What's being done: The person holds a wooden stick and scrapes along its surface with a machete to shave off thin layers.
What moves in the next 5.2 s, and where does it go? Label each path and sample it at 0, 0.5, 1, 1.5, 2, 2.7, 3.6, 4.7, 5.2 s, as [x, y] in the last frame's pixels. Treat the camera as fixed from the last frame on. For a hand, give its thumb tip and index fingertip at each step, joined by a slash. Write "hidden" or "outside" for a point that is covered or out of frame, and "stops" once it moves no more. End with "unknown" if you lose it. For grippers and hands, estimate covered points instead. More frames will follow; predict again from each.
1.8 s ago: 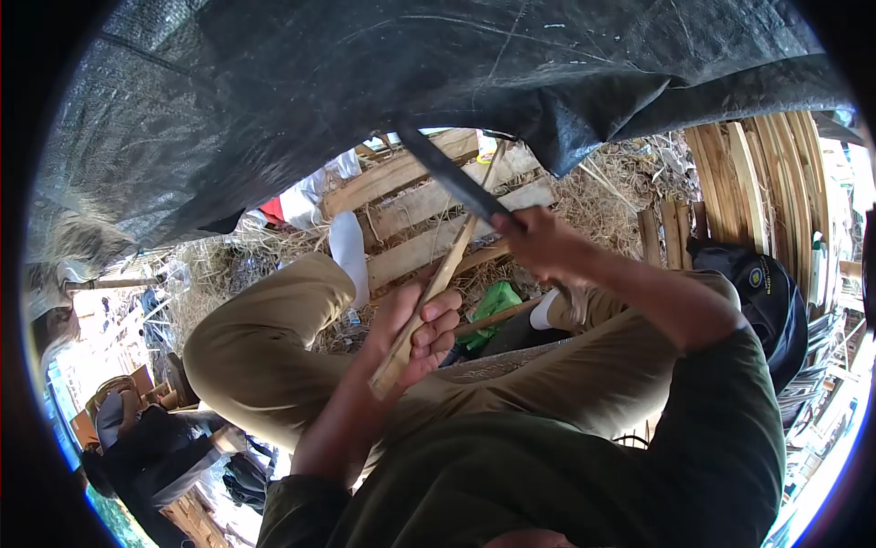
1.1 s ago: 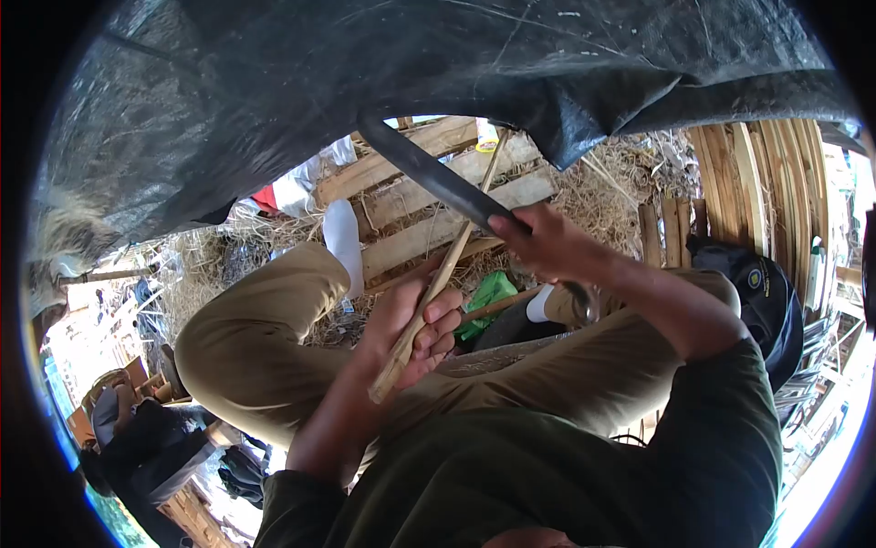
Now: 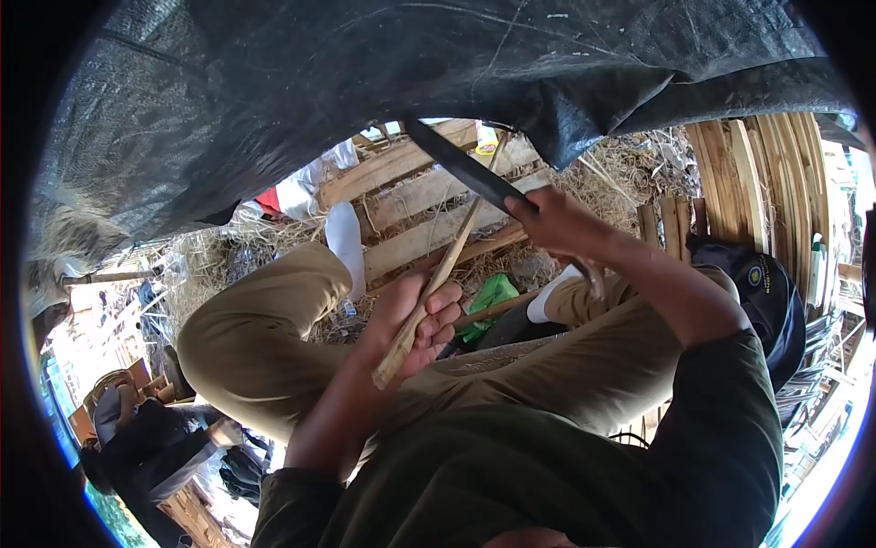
machete: [486, 184] [464, 198] [480, 177] [476, 192] [462, 210] [463, 234] [545, 192] [484, 204] [492, 179]
wooden stick: [452, 255] [445, 257] [443, 255] [452, 255] [455, 260] [467, 263] [487, 252] [468, 253] [464, 251]
left hand: [440, 275]/[462, 256] [432, 272]/[453, 254] [432, 272]/[455, 251] [437, 276]/[462, 260] [443, 284]/[466, 269] [457, 277]/[480, 281] [471, 277]/[489, 274] [448, 275]/[471, 280] [441, 273]/[466, 282]
right hand: [502, 208]/[518, 236] [494, 224]/[503, 237] [504, 199]/[518, 230] [505, 215]/[521, 240] [499, 231]/[510, 244] [485, 263]/[505, 284] [546, 232]/[567, 236] [529, 241]/[532, 234] [519, 190]/[533, 198]

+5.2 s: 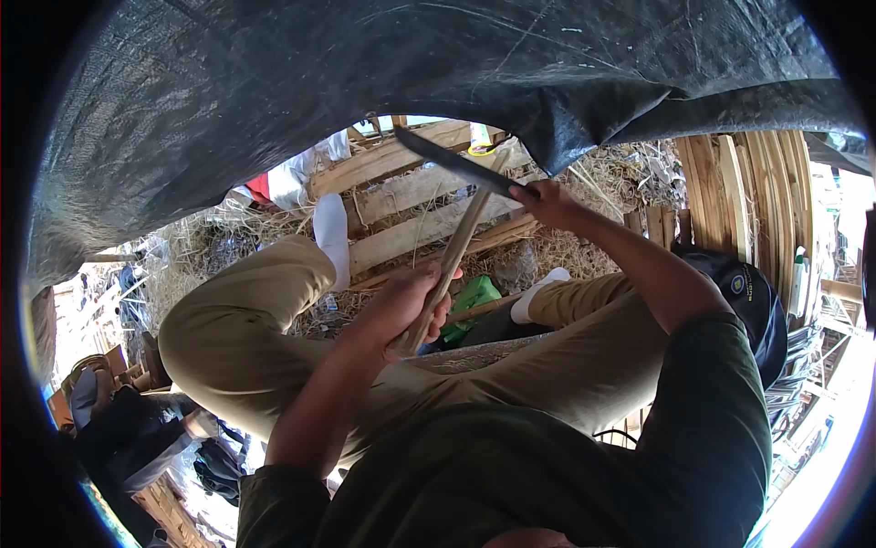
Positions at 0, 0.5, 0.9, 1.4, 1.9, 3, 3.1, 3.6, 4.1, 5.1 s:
machete: [486, 178] [489, 177] [473, 182] [488, 171] [460, 179] [493, 170] [472, 183] [481, 171] [469, 187] [464, 203]
left hand: [436, 264]/[458, 275] [437, 263]/[457, 274] [423, 259]/[448, 270] [429, 254]/[453, 268] [425, 256]/[448, 268] [428, 270]/[446, 270] [427, 264]/[446, 265] [428, 266]/[445, 266] [425, 258]/[444, 273] [426, 266]/[443, 284]
right hand: [512, 189]/[524, 200] [509, 191]/[522, 202] [496, 199]/[511, 209] [510, 183]/[527, 203] [492, 192]/[510, 212] [507, 189]/[525, 204] [498, 195]/[515, 220] [505, 187]/[512, 189] [493, 200]/[515, 213] [498, 209]/[519, 232]

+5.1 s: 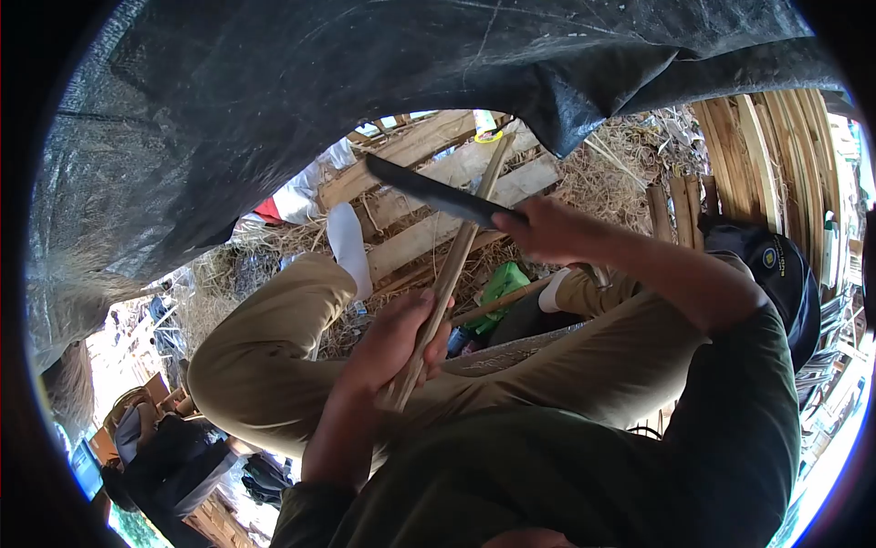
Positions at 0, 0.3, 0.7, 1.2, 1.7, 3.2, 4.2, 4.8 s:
machete: [468, 207] [484, 192] [462, 210] [475, 200] [524, 181] [498, 191] [490, 203] [475, 231]
wooden stick: [453, 263] [453, 262] [456, 265] [458, 268] [467, 268] [466, 266] [465, 268] [469, 277]
left hand: [428, 290]/[450, 306] [433, 286]/[454, 302] [432, 292]/[456, 306] [437, 291]/[459, 302] [447, 298]/[467, 309] [444, 290]/[467, 302] [440, 288]/[467, 293] [442, 296]/[462, 316]
right hand: [505, 209]/[531, 229] [504, 208]/[531, 228] [502, 218]/[527, 229] [511, 210]/[539, 226] [537, 194]/[567, 206] [515, 208]/[539, 222] [518, 212]/[548, 229] [509, 243]/[537, 259]

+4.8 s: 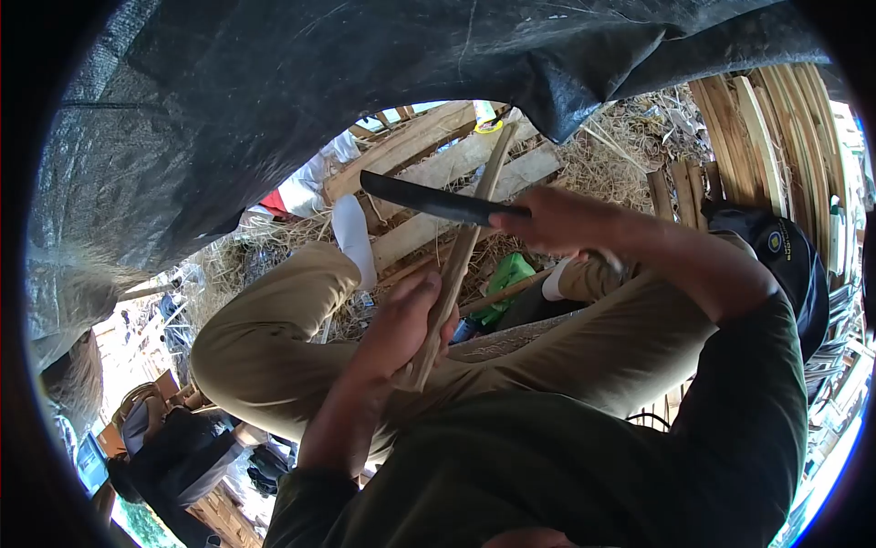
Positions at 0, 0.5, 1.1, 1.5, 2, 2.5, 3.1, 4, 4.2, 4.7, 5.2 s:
machete: [467, 210] [482, 207] [484, 208] [486, 207] [468, 197] [468, 199] [464, 212] [468, 222] [467, 221] [430, 263] [527, 178]
wooden stick: [460, 253] [460, 262] [469, 267] [469, 266] [455, 260] [463, 256] [461, 260] [475, 265] [477, 260] [478, 248] [479, 238]
left hand: [433, 271]/[453, 293] [435, 281]/[449, 306] [454, 288]/[470, 307] [453, 282]/[466, 303] [436, 274]/[458, 287] [441, 273]/[465, 285] [438, 272]/[456, 305] [461, 282]/[477, 303] [461, 281]/[475, 300] [462, 270]/[472, 286] [466, 263]/[478, 259]
right hand: [500, 220]/[530, 237] [504, 224]/[535, 238] [507, 217]/[518, 222] [492, 209]/[520, 230] [487, 211]/[509, 225] [490, 203]/[515, 219] [486, 209]/[514, 239] [482, 243]/[514, 250] [480, 241]/[509, 252] [463, 284]/[514, 298] [539, 219]/[574, 220]

